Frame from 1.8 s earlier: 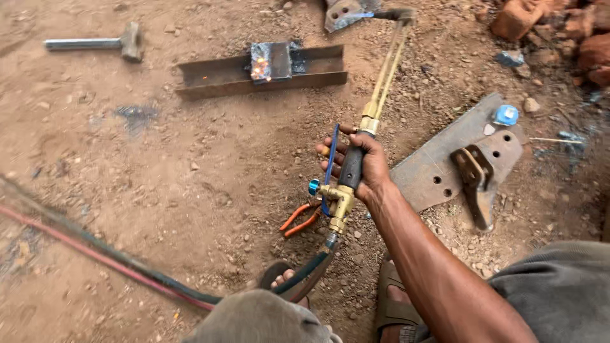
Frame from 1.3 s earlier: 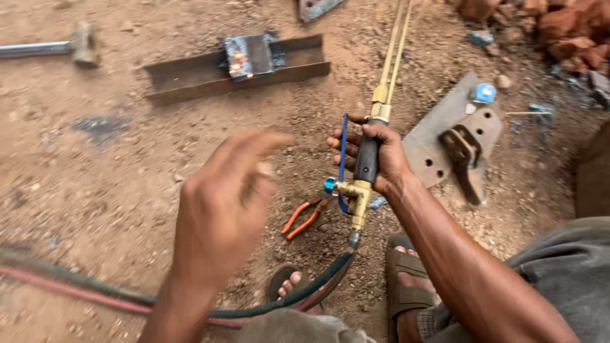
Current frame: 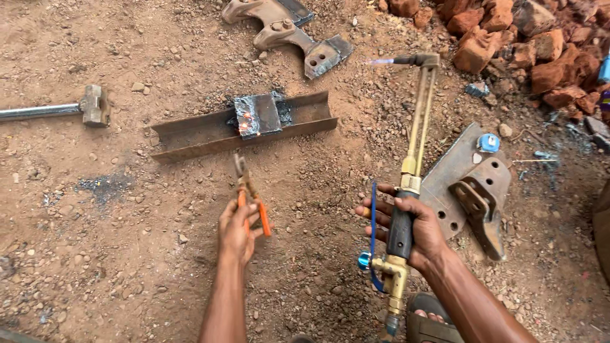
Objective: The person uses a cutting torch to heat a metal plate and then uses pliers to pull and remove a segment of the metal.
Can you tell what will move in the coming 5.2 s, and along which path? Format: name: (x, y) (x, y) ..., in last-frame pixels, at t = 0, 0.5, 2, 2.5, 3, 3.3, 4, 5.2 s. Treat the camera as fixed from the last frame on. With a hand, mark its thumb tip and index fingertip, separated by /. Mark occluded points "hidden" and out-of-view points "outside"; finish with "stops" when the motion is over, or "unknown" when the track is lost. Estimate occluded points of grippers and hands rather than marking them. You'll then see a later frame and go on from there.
orange-handled pliers: (248, 191) (255, 163) (235, 127) (224, 138) (229, 142) (223, 145) (286, 162) (255, 117)
small thick steel plate: (257, 115) (257, 115) (261, 90) (258, 105) (265, 109) (271, 116) (271, 116) (276, 120)
left hand: (253, 206)/(253, 196) (260, 174)/(259, 173) (238, 166)/(211, 138) (213, 175)/(198, 146) (219, 175)/(215, 157) (225, 173)/(220, 167) (293, 179)/(292, 177) (244, 105)/(255, 120)

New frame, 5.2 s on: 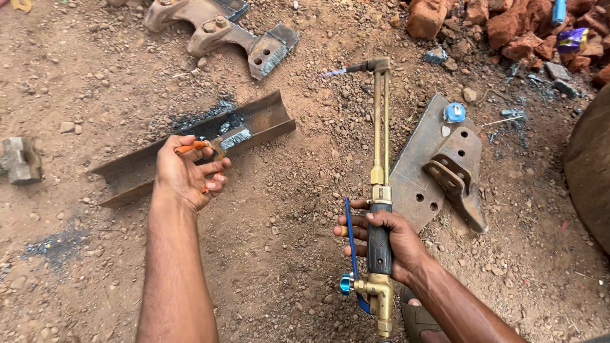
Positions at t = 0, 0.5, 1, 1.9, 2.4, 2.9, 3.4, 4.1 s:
brass cutting torch with hoses: (381, 194) (376, 198) (374, 201) (338, 76) (331, 127) (330, 178) (325, 173) (325, 168)
orange-handled pliers: (200, 152) (194, 147) (208, 182) (273, 323) stops
small thick steel plate: (232, 140) (231, 139) (226, 159) stops
left hand: (188, 135)/(206, 149) (170, 118)/(195, 138) (194, 173)/(206, 176) outside/(283, 336) (267, 337)/(267, 322) (315, 220)/(297, 235) (298, 173)/(297, 175) (302, 173)/(300, 171)
right hand: (368, 215)/(352, 203) (361, 219)/(347, 206) (367, 224)/(345, 209) (341, 152)/(325, 113) (356, 169)/(353, 154) (360, 174)/(346, 169) (357, 174)/(344, 164) (356, 170)/(338, 154)

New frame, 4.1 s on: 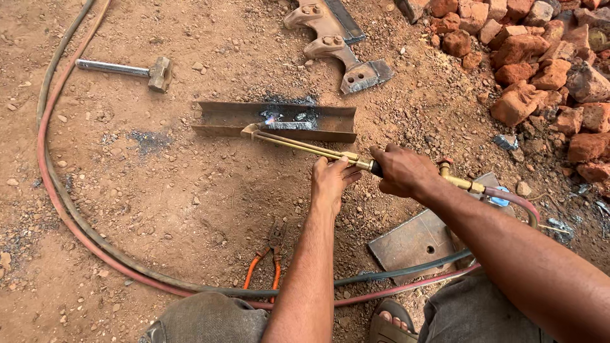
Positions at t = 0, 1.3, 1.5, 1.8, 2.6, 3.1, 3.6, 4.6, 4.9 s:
right hand: (388, 177)/(379, 159) (387, 178)/(374, 148) (387, 177)/(375, 150) (385, 176)/(375, 150) (388, 179)/(376, 151) (387, 177)/(378, 153) stops

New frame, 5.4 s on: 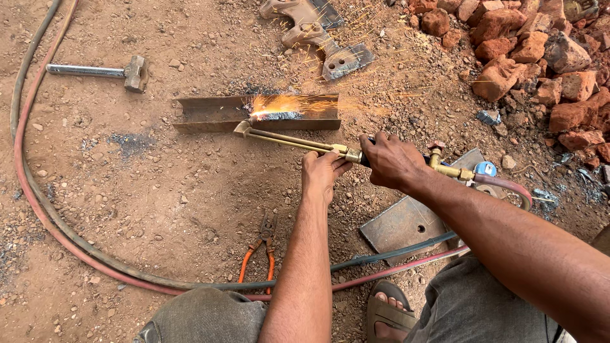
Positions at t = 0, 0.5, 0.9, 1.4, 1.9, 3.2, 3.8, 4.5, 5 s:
right hand: (377, 168)/(365, 140) (378, 168)/(367, 141) (377, 166)/(369, 143) (379, 169)/(370, 143) (378, 169)/(370, 144) (380, 167)/(372, 143) (383, 170)/(372, 142) (383, 171)/(375, 145) (383, 170)/(376, 146)

